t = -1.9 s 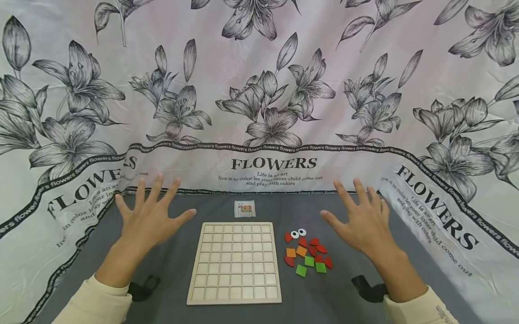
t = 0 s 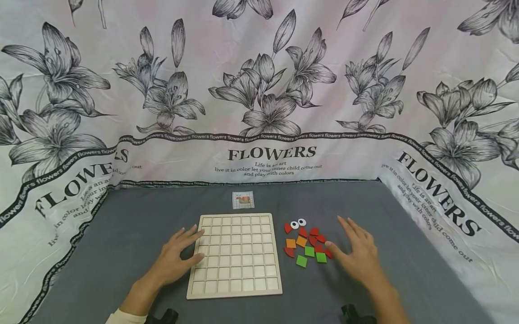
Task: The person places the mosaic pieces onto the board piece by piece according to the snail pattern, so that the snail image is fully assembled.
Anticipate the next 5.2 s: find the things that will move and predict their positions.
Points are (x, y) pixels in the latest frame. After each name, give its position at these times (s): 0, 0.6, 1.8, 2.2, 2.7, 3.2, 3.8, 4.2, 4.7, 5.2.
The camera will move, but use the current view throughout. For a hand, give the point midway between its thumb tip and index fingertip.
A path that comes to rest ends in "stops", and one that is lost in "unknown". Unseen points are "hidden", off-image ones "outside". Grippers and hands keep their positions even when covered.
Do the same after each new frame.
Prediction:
red quarter-circle tile: (329, 254) (329, 254) (329, 254) (329, 254) (330, 251) (329, 239) (305, 226) (285, 221) (264, 221) (258, 229)
left hand: (209, 241) (211, 251) stops
right hand: (335, 228) (332, 234) (333, 247) (332, 249) (332, 250) (329, 238) (307, 228) (286, 223) (265, 222) (259, 229)

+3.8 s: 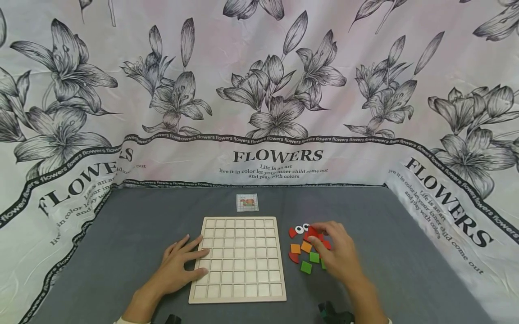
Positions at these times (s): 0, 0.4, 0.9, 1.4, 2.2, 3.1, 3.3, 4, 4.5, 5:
red quarter-circle tile: (312, 232) (291, 226) (269, 225) (263, 233) (259, 241) stops
right hand: (313, 234) (292, 228) (270, 226) (263, 233) (261, 240) (262, 240) (263, 238) (292, 227) (320, 231) (325, 237)

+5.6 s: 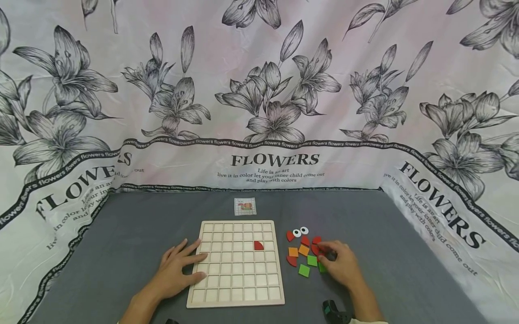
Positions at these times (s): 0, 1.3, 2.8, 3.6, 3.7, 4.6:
red quarter-circle tile: (322, 252) (324, 252) (291, 239) (272, 243) (269, 244) (259, 256)
right hand: (321, 249) (326, 249) (292, 239) (272, 243) (270, 245) (261, 255)

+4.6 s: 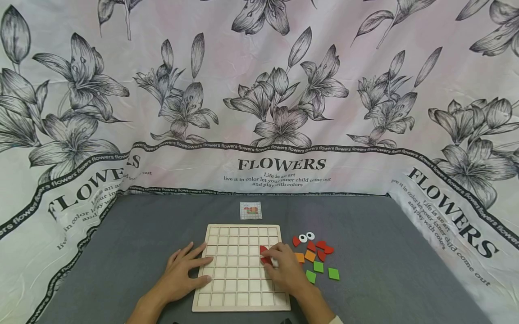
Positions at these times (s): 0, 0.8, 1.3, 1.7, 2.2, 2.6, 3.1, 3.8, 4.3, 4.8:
right hand: (267, 259) (270, 260) (271, 259) (270, 259) (270, 257) (275, 249) (302, 237) (309, 245) (305, 255) (302, 255)

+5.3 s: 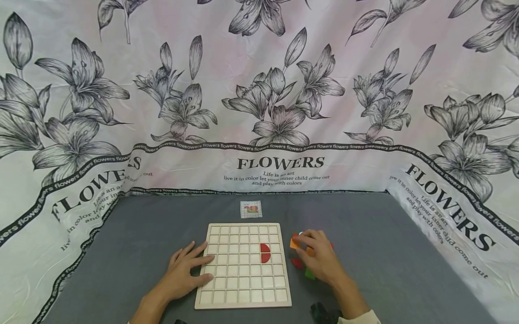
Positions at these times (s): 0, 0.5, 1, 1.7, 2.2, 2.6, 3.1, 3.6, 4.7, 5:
orange square tile: (294, 243) (277, 237) (258, 236) (254, 245) stops
right hand: (297, 244) (279, 238) (262, 236) (260, 242) (260, 244) (262, 242) (283, 235) (311, 239) (311, 251) (311, 249)

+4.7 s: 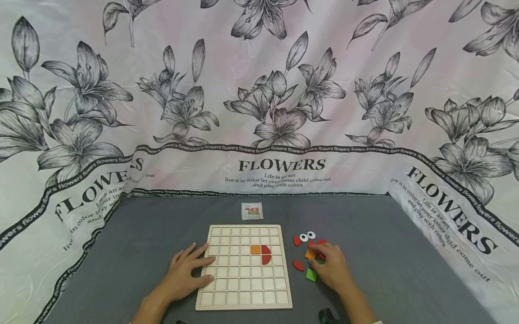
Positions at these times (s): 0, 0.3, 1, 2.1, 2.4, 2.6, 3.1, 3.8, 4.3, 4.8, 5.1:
orange square tile: (310, 255) (309, 254) (301, 245) (267, 241) (261, 246) (260, 249) (257, 255) (256, 259) stops
right hand: (312, 253) (312, 251) (305, 243) (270, 240) (264, 244) (262, 247) (260, 253) (260, 255) (278, 247) (301, 248) (301, 253)

